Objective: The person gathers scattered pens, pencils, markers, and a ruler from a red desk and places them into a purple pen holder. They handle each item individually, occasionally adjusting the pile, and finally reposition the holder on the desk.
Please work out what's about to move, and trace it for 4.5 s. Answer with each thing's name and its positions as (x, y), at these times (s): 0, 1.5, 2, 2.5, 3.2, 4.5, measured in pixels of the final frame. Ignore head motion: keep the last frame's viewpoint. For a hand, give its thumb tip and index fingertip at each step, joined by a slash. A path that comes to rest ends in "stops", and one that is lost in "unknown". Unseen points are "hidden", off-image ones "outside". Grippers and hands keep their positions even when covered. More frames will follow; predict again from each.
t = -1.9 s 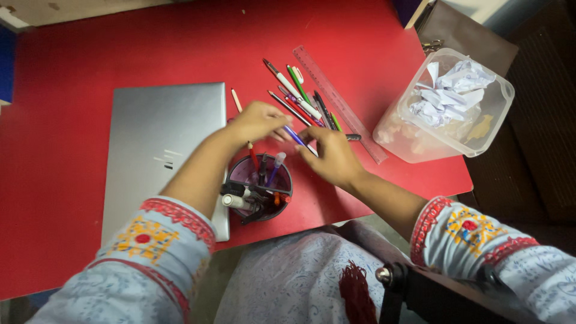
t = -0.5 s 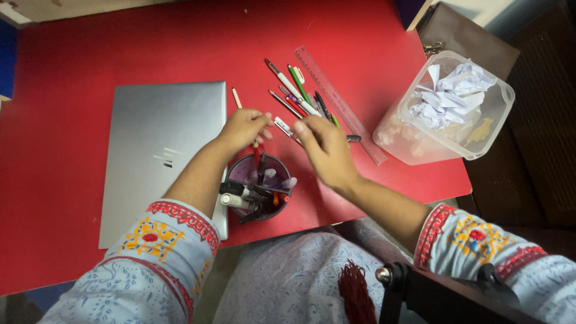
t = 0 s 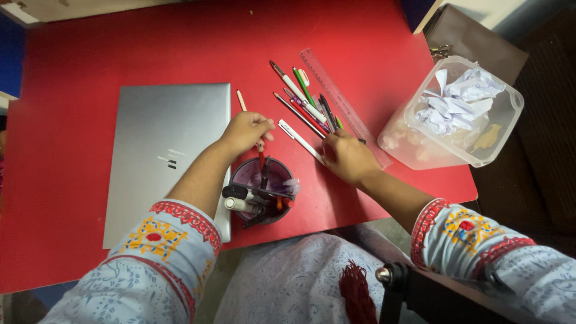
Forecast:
thick white pen: (289, 82) (289, 82) (289, 82) (293, 88) (298, 105) (296, 133)
white pen cap: (315, 112) (275, 112) (258, 112) (259, 112) (255, 111) (261, 104)
left hand: (271, 124)/(271, 130) (277, 108)/(276, 117) (261, 109)/(258, 120) (260, 107)/(261, 118) (255, 102)/(254, 117) (255, 92)/(263, 103)
right hand: (324, 157)/(327, 150) (291, 120)/(289, 117) (305, 118)/(298, 109) (305, 122)/(306, 120) (315, 129)/(316, 116) (319, 160)/(322, 152)

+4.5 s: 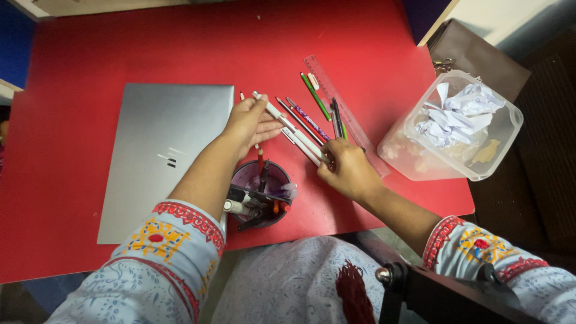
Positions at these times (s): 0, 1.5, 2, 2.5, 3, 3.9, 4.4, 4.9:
slim white pen: (305, 151) (305, 151) (305, 151) (305, 151) (305, 151) (305, 151) (304, 152) (306, 128)
thick white pen: (301, 138) (286, 138) (295, 136) (291, 131) (317, 132) (284, 187) stops
white pen cap: (268, 107) (266, 114) (280, 120) (285, 120) (337, 105) (294, 182) stops
left hand: (264, 96)/(271, 107) (258, 87)/(282, 122) (276, 98)/(288, 122) (281, 95)/(303, 125) (252, 105)/(264, 119) (251, 113)/(260, 124) (249, 115)/(256, 127) (247, 116)/(255, 128)
right hand: (324, 165)/(326, 156) (304, 166)/(305, 159) (308, 160)/(312, 151) (296, 147)/(300, 137) (318, 128)/(313, 126) (314, 148)/(319, 145) (315, 170)/(317, 162) (289, 146)/(287, 139)

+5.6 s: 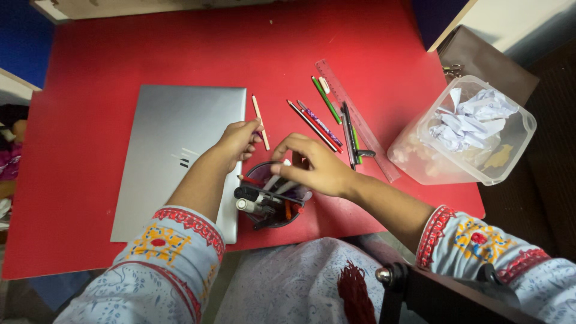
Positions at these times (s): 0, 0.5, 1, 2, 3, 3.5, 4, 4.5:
peach pencil: (260, 121) (265, 121) (274, 122) (324, 132) (272, 168) stops
purple patterned pen: (320, 124) (320, 124) (320, 124) (320, 124) (320, 124) (320, 124) (306, 116) (315, 110)
purple pen cap: (256, 134) (256, 137) hidden hidden (258, 130) (259, 132) (258, 130) (262, 118)
left hand: (257, 120)/(261, 132) (258, 125)/(247, 129) (266, 128)/(257, 126) (305, 133)/(307, 136) (254, 132)/(250, 128) (261, 135)/(253, 124) (265, 136)/(253, 123) (265, 129)/(261, 118)
right hand: (277, 171)/(279, 164) (336, 127)/(326, 149) (344, 138)/(343, 160) (311, 114)/(308, 126) (322, 125)/(301, 144) (338, 146)/(338, 140) (331, 144)/(334, 134) (327, 152)/(333, 142)

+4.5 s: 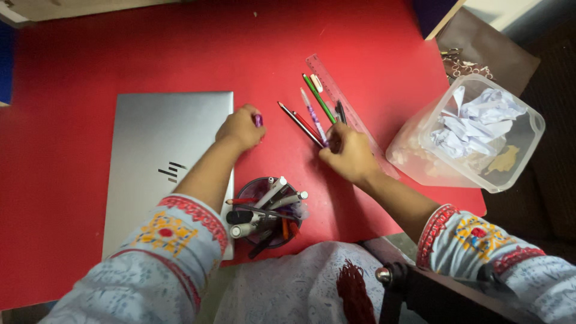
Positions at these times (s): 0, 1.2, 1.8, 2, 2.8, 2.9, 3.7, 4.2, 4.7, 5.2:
purple patterned pen: (315, 119) (297, 130) (311, 150) (315, 136) (267, 171) (257, 192) stops
purple pen cap: (258, 120) (276, 103) (295, 111) (322, 94) (262, 153) (244, 186) stops
red pen: (308, 129) (308, 129) (308, 129) (308, 129) (308, 129) (308, 129) (308, 129) (310, 143) (382, 138) (403, 122)
dark striped pencil: (301, 125) (301, 125) (301, 125) (301, 125) (301, 125) (301, 125) (301, 125) (300, 137) (314, 137) (314, 137)
left hand: (262, 131)/(257, 120) (279, 104)/(276, 102) (297, 110)/(294, 108) (262, 83)/(276, 102) (252, 105)/(261, 115) (252, 106)/(260, 116) (271, 99)/(279, 116) (266, 97)/(277, 112) (301, 112)/(304, 101) (317, 105)/(322, 105)
right hand: (326, 152)/(331, 142) (311, 153)/(311, 151) (300, 139)/(301, 139) (313, 124)/(313, 124) (272, 173)/(277, 162) (290, 147)/(286, 147) (332, 148)/(326, 144) (325, 156)/(329, 147) (345, 159)/(351, 148) (346, 151)/(349, 153)

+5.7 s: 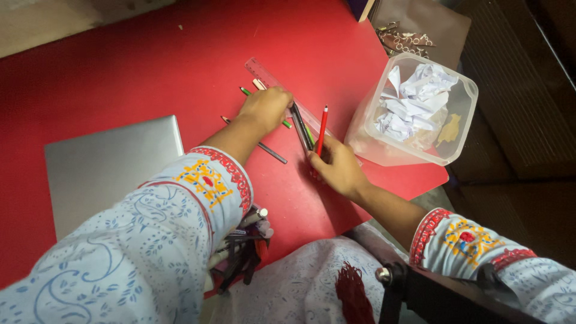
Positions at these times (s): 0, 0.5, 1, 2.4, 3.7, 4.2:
red pen: (322, 131) (326, 134) (283, 147) (274, 151) (269, 139) (283, 130)
translucent pen cap: hidden (296, 95) (260, 103) (252, 114) (253, 116) (309, 98)
clear ballpoint pen: (299, 132) (295, 145) (279, 150) stops
left hand: (281, 112)/(286, 105) (298, 97)/(289, 96) (251, 97)/(263, 102) (244, 110)/(252, 115) (240, 100)/(264, 122) (219, 107)/(234, 123)
right hand: (310, 154)/(313, 154) (313, 155)/(317, 142) (283, 167)/(286, 154) (281, 169)/(280, 156) (272, 154)/(276, 156) (278, 128)/(274, 136)

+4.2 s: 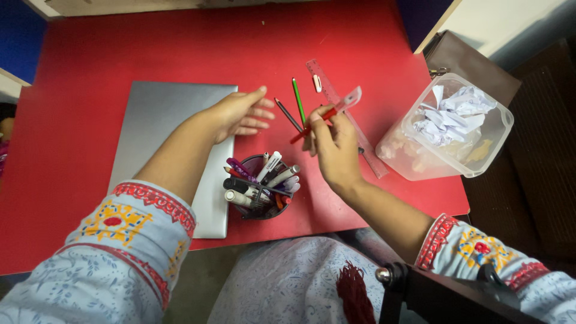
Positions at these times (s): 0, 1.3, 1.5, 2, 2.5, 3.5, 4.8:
red pen: (320, 121) (278, 154) (276, 165) (261, 175) stops
translucent pen cap: (349, 99) (289, 131) (278, 145) (244, 140) stops
black pen: (344, 124) (344, 124) (344, 124) (344, 124) (344, 124) (338, 124) (314, 106)
black pen cap: (361, 150) (361, 150) (361, 150) (361, 150) hidden hidden (325, 149)
left hand: (263, 87)/(273, 107) (261, 111)/(264, 124) (261, 112)/(264, 124) (262, 113)/(263, 126) (264, 115)/(264, 128) (266, 116)/(265, 128) (287, 113)/(293, 113)
right hand: (316, 116)/(310, 124) (269, 161)/(272, 142) (269, 165)/(269, 157) (305, 138)/(296, 139) (355, 165)/(357, 151) (338, 153)/(352, 151) (316, 149)/(320, 153)

